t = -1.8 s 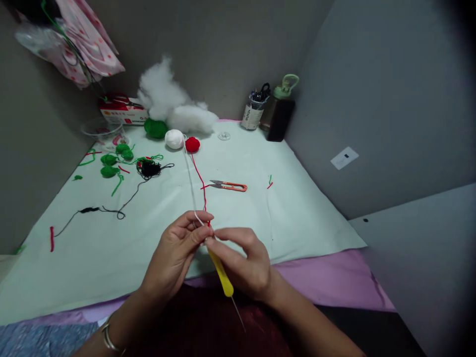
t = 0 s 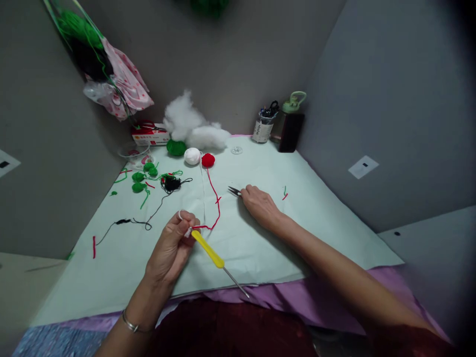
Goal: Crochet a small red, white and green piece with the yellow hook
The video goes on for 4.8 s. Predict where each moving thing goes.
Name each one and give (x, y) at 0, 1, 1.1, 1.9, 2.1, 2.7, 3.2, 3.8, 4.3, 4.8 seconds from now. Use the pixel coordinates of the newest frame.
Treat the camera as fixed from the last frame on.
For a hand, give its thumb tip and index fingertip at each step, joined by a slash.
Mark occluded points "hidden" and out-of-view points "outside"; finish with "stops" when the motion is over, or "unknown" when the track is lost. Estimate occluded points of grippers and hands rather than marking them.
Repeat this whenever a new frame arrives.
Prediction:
yellow-handled crochet hook: (209, 251) (222, 243) (219, 246) (229, 242) (245, 241) (261, 241) (269, 237) (271, 236) (274, 226) (286, 236)
small red and white crochet piece: (188, 231) (193, 235) (191, 236) (204, 233) (216, 233) (232, 235) (234, 235) (233, 238) stops
orange thread snips: (239, 193) (211, 241) (209, 238) (245, 200) (251, 202) stops
left hand: (192, 218)/(188, 220) (194, 226)/(186, 229) (194, 227)/(186, 229) (207, 218)/(201, 221) (219, 219)/(214, 222) (233, 232)/(228, 216) (235, 231)/(230, 214) (237, 234)/(226, 209) (233, 231)/(230, 214) (235, 233)/(229, 214)
right hand: (246, 198)/(241, 202) (209, 230)/(200, 250) (207, 230)/(199, 252) (235, 215)/(236, 195) (226, 238)/(219, 223) (235, 234)/(235, 235) (245, 231)/(238, 228) (248, 234)/(243, 230) (258, 225)/(251, 228) (263, 237)/(252, 239)

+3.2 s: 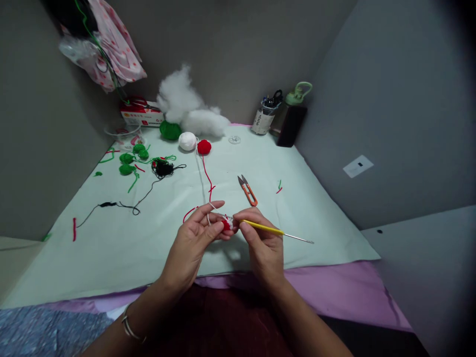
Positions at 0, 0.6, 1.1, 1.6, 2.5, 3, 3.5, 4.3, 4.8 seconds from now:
yellow-handled crochet hook: (263, 228) (266, 227) (270, 217) (282, 227) (248, 281) (273, 233) (281, 231) (273, 235) (272, 230)
small red and white crochet piece: (228, 224) (226, 227) (227, 226) (228, 228) (232, 233) (232, 234) (224, 228) (226, 229) (228, 230)
left hand: (229, 220)/(225, 203) (230, 223)/(220, 197) (227, 219)/(224, 203) (228, 222)/(224, 202) (236, 230)/(228, 203) (235, 231)/(233, 209) (229, 223)/(232, 211) (238, 228)/(236, 207) (238, 230)/(234, 211)
right hand: (239, 221)/(232, 217) (242, 223)/(237, 219) (253, 215)/(245, 218) (258, 227)/(246, 229) (232, 249)/(216, 242) (248, 227)/(241, 227) (255, 228)/(246, 226) (248, 231)/(240, 229) (247, 227)/(240, 225)

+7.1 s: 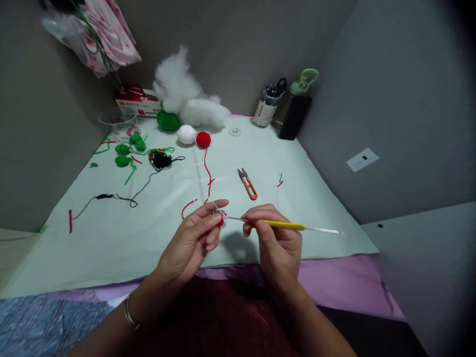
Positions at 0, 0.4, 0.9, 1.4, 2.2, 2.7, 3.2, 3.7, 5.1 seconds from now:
yellow-handled crochet hook: (283, 225) (276, 216) (281, 243) (270, 227) (275, 217) (271, 264) (272, 229) (278, 223) (285, 232)
small red and white crochet piece: (222, 219) (229, 225) (228, 226) (233, 229) (232, 229) (227, 226) (232, 229) (235, 229) (225, 222)
left hand: (228, 216)/(230, 203) (233, 222)/(232, 206) (232, 223)/(231, 207) (233, 223)/(232, 203) (236, 226)/(236, 207) (232, 223)/(229, 205) (235, 223)/(234, 205) (240, 227)/(229, 195) (229, 219)/(233, 207)
right hand: (253, 220)/(244, 218) (256, 214)/(246, 215) (250, 235)/(235, 231) (248, 222)/(238, 222) (253, 216)/(243, 216) (239, 242)/(225, 234) (247, 223)/(236, 220) (254, 220)/(243, 220) (256, 224)/(245, 220)

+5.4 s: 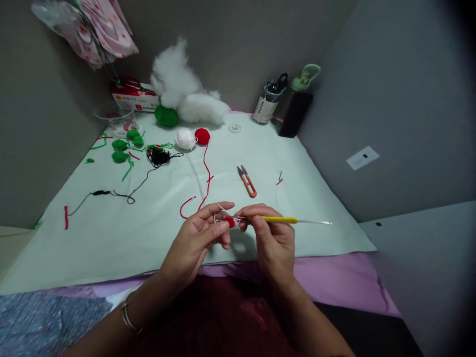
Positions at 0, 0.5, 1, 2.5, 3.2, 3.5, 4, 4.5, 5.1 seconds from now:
yellow-handled crochet hook: (277, 219) (283, 236) (283, 223) (276, 214) (272, 257) (286, 225) (288, 231) (247, 271) (282, 230)
small red and white crochet piece: (231, 222) (229, 223) (228, 223) (233, 222) (234, 229) (237, 230) (232, 227) (225, 230) (224, 224)
left hand: (235, 221)/(236, 206) (231, 219)/(231, 206) (230, 218)/(232, 202) (235, 219)/(237, 207) (236, 225)/(238, 206) (239, 228)/(238, 204) (233, 222)/(228, 196) (235, 225)/(226, 199) (228, 218)/(225, 203)
right hand: (251, 216)/(242, 214) (255, 228)/(240, 226) (260, 220)/(246, 219) (253, 211)/(243, 211) (243, 232)/(233, 220) (261, 221)/(250, 220) (259, 224)/(248, 224) (234, 242)/(220, 231) (257, 224)/(244, 222)

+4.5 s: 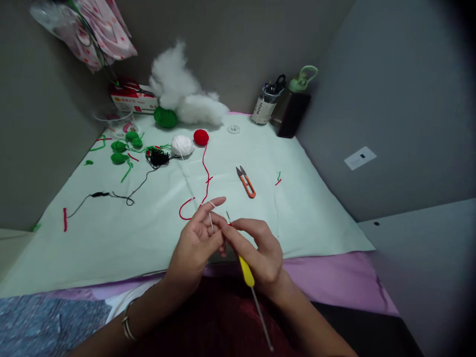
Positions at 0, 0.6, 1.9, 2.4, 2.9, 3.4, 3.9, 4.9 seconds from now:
yellow-handled crochet hook: (246, 272) (281, 231) (280, 255) (278, 245) (283, 218) (287, 230) (281, 248) (275, 220)
small red and white crochet piece: (225, 231) (224, 225) (229, 225) (235, 228) (233, 226) (228, 228) (229, 227) (230, 224)
left hand: (234, 226)/(226, 200) (228, 219)/(225, 204) (233, 217)/(231, 205) (237, 224)/(230, 197) (236, 222)/(231, 199) (232, 221)/(227, 199) (233, 221)/(233, 203) (234, 222)/(235, 205)
right hand: (233, 243)/(219, 232) (257, 225)/(243, 223) (250, 238)/(239, 229) (249, 231)/(237, 224) (263, 216)/(251, 217) (260, 226)/(247, 224) (249, 234)/(237, 225) (252, 216)/(242, 215)

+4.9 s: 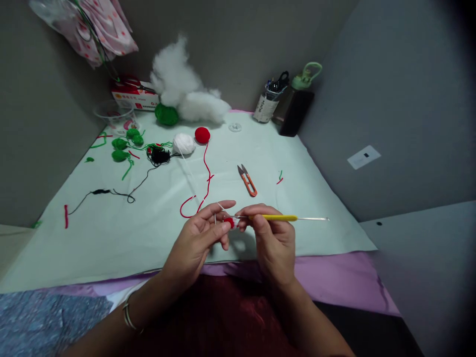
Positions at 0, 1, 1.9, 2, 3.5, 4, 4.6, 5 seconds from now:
yellow-handled crochet hook: (277, 218) (271, 232) (282, 221) (273, 249) (266, 220) (200, 183) (180, 196) (176, 221)
small red and white crochet piece: (231, 222) (233, 225) (226, 224) (228, 223) (230, 227) (191, 200) (188, 203) (189, 209)
orange thread snips: (247, 180) (247, 180) (247, 180) (247, 180) (247, 180) (245, 176) (220, 207) (208, 219)
left hand: (235, 221)/(236, 204) (237, 223)/(236, 203) (233, 221)/(233, 205) (235, 222)/(229, 199) (236, 219)/(230, 220) (190, 189)/(184, 192) (191, 193)/(177, 195) (194, 199)/(180, 204)
right hand: (253, 215)/(244, 213) (244, 223)/(234, 218) (258, 219)/(245, 219) (242, 233)/(229, 225) (241, 219)/(230, 218) (242, 182)/(244, 179) (224, 213)/(213, 216) (204, 222)/(198, 226)

